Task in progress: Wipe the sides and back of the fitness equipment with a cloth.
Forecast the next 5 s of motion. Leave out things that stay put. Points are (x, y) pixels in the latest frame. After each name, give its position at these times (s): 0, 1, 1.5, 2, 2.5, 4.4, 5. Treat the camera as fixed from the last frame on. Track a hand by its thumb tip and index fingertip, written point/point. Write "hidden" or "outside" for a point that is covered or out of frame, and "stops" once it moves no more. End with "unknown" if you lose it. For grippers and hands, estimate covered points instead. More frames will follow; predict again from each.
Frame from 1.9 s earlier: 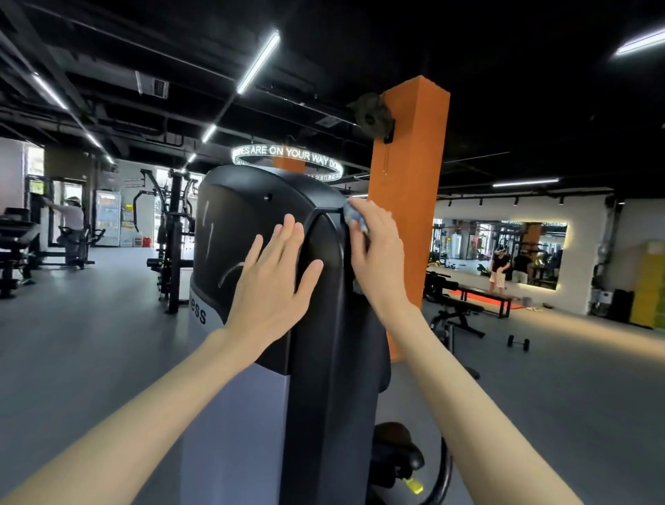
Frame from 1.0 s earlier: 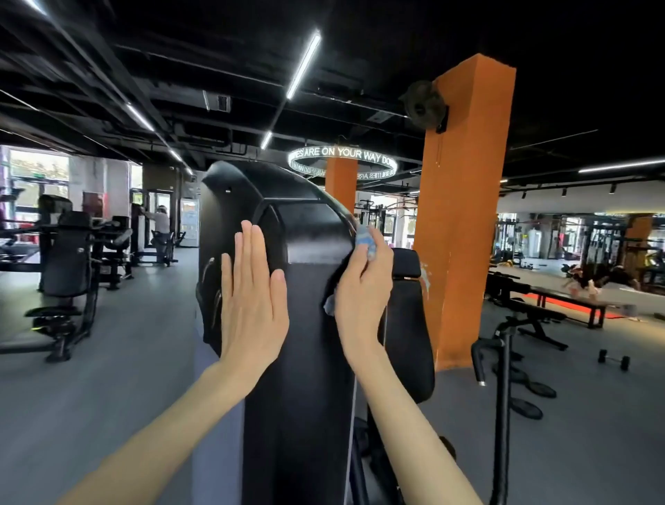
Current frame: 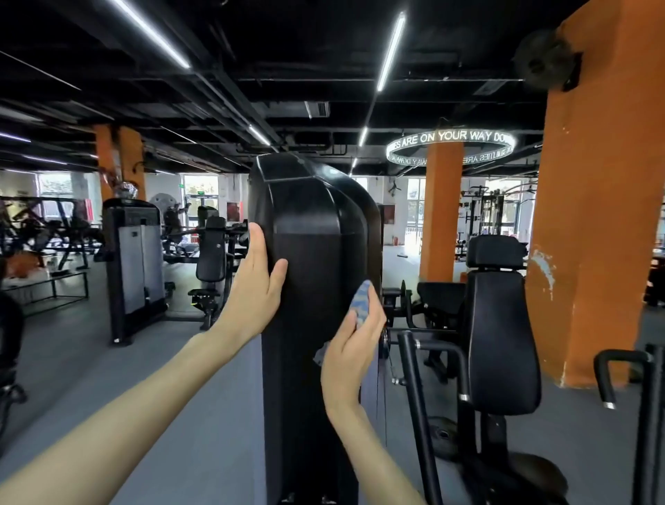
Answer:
blue and white striped cloth: (359, 305) (303, 239) (273, 228) (261, 359) (282, 381) (294, 358) (264, 420)
left hand: (282, 257)/(252, 219) (257, 274)/(256, 244) (230, 281)/(252, 278) (256, 289)/(257, 297) (242, 328)/(262, 316) (270, 357)/(262, 317) (245, 380)/(258, 351)
right hand: (354, 309)/(368, 285) (299, 271)/(292, 236) (280, 254)/(269, 230) (277, 370)/(270, 367) (309, 392)/(274, 386) (305, 388)/(300, 348) (271, 449)/(266, 443)

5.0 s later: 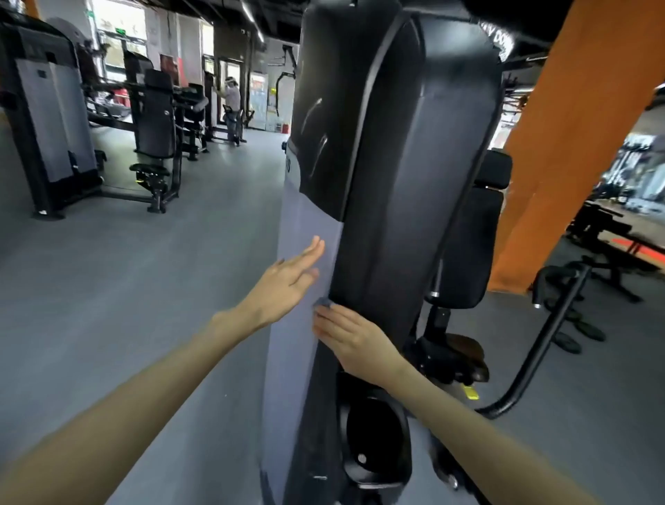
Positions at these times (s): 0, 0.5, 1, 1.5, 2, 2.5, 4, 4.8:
blue and white striped cloth: (323, 306) (359, 248) (386, 259) (392, 293) (394, 282) (365, 313) (314, 418) (302, 437)
left hand: (312, 268)/(321, 240) (315, 269)/(326, 239) (331, 285)/(322, 239) (326, 287)/(323, 238) (321, 295)/(325, 240) (322, 292)/(324, 240) (307, 465)/(283, 412) (305, 459)/(283, 414)
right hand: (335, 331)/(324, 326) (374, 273)/(353, 247) (401, 295)/(389, 255) (381, 316)/(398, 289) (381, 304)/(398, 280) (358, 344)/(365, 310) (321, 433)/(307, 420) (315, 447)/(301, 431)

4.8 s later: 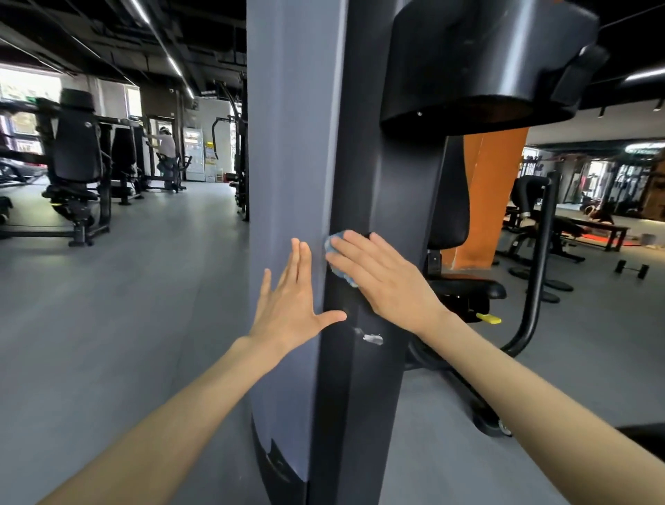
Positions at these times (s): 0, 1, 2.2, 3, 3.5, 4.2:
blue and white striped cloth: (338, 253) (349, 176) (404, 191) (323, 300) (339, 360) (371, 351)
left hand: (346, 308)/(298, 238) (352, 281)/(308, 212) (350, 283)/(312, 210) (314, 337)/(309, 293) (314, 344)/(312, 294) (342, 350)/(310, 293)
right hand: (361, 265)/(334, 243) (365, 210)/(341, 180) (397, 216)/(412, 171) (337, 314)/(324, 301) (364, 365)/(334, 361) (394, 360)/(367, 350)

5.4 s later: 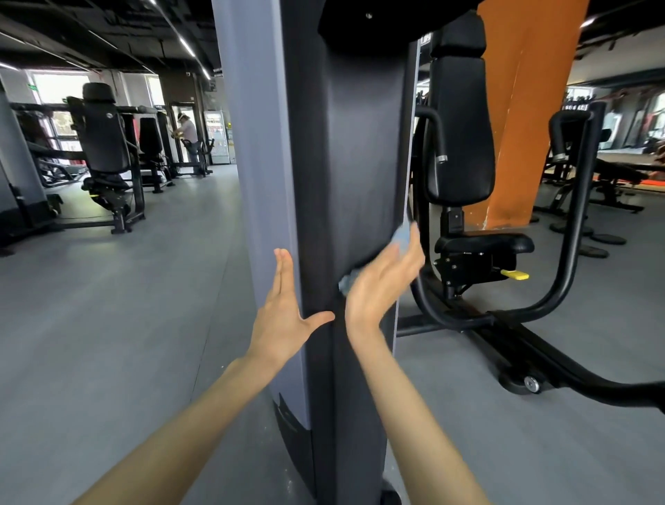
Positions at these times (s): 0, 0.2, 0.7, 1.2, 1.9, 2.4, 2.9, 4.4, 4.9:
blue and white striped cloth: (398, 239) (399, 188) (363, 214) (312, 277) (311, 336) (334, 328) (362, 314) (339, 417) (352, 445)
left hand: (333, 309)/(279, 245) (334, 311)/(281, 247) (311, 333)/(290, 275) (295, 390)/(286, 339) (306, 404)/(290, 355) (334, 415)/(294, 377) (333, 411)/(293, 371) (310, 430)/(305, 390) (321, 442)/(316, 398)
right hand: (397, 245)/(412, 226) (396, 197)/(416, 172) (363, 239)/(363, 206) (329, 301)/(303, 282) (326, 351)/(305, 335) (357, 338)/(335, 324) (373, 331)/(359, 310) (363, 418)/(335, 424) (374, 444)/(346, 447)

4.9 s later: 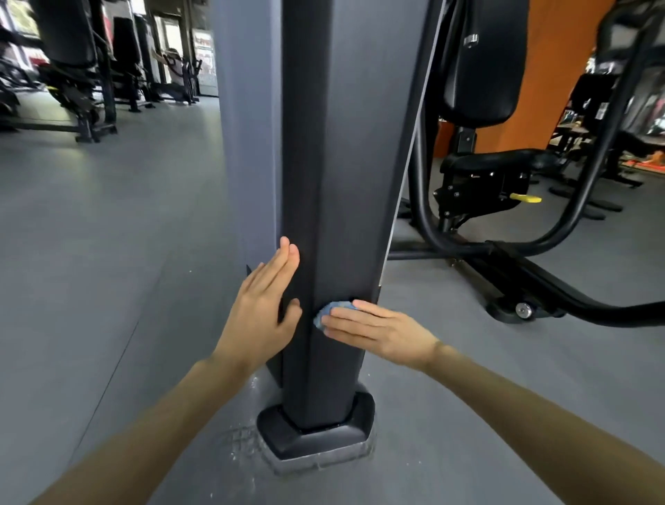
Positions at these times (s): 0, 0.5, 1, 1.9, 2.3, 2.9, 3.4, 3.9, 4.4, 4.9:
blue and white striped cloth: (332, 313) (372, 296) (374, 275) (366, 316) (294, 268) (282, 301) (306, 355) (332, 350) (376, 296) (369, 323)
left hand: (294, 298)/(292, 249) (298, 301)/(293, 246) (301, 305)/(292, 247) (280, 298)/(282, 251) (263, 301)/(266, 271) (269, 305)/(269, 273) (281, 328)/(286, 293) (295, 340)/(290, 302) (302, 344)/(294, 303) (305, 346)/(294, 304)
right hand: (361, 315)/(326, 315) (366, 305)/(383, 284) (367, 281)/(389, 262) (364, 325)/(372, 298) (312, 292)/(285, 267) (299, 322)/(279, 308) (337, 354)/(305, 357) (339, 364)/(326, 349) (367, 307)/(389, 284) (365, 332)/(387, 308)

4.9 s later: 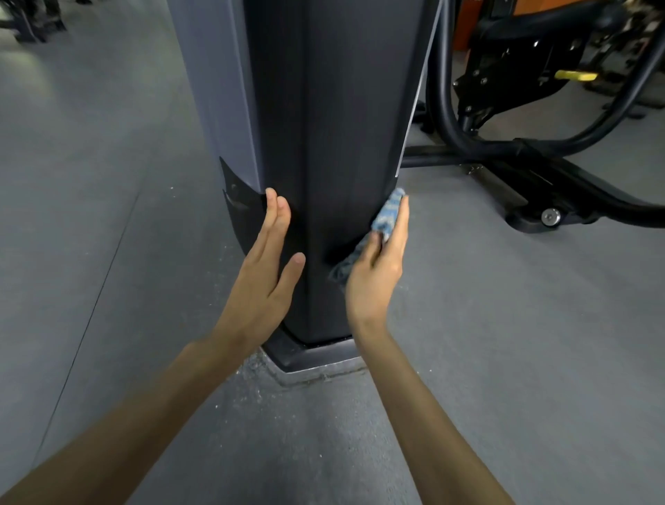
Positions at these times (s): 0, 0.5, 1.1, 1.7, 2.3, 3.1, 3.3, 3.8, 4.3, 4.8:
blue and white striped cloth: (382, 224) (360, 249) (279, 238) (281, 316) (330, 332) (366, 320) (383, 330) (376, 332) (368, 350) (296, 369)
left hand: (301, 251)/(283, 200) (288, 248)/(280, 195) (266, 268)/(264, 235) (262, 278)/(267, 253) (285, 304)/(282, 268) (289, 309)/(294, 278) (292, 311)/(295, 278) (294, 313)/(295, 278) (290, 313)/(295, 279) (272, 295)/(288, 271)
right hand: (377, 235)/(406, 204) (356, 269)/(368, 232) (310, 255)/(274, 240) (310, 323)/(283, 323) (359, 336)/(330, 327) (371, 333)/(375, 310) (393, 324)/(389, 299) (382, 327)/(379, 313) (373, 353)/(377, 335) (298, 381)/(297, 355)

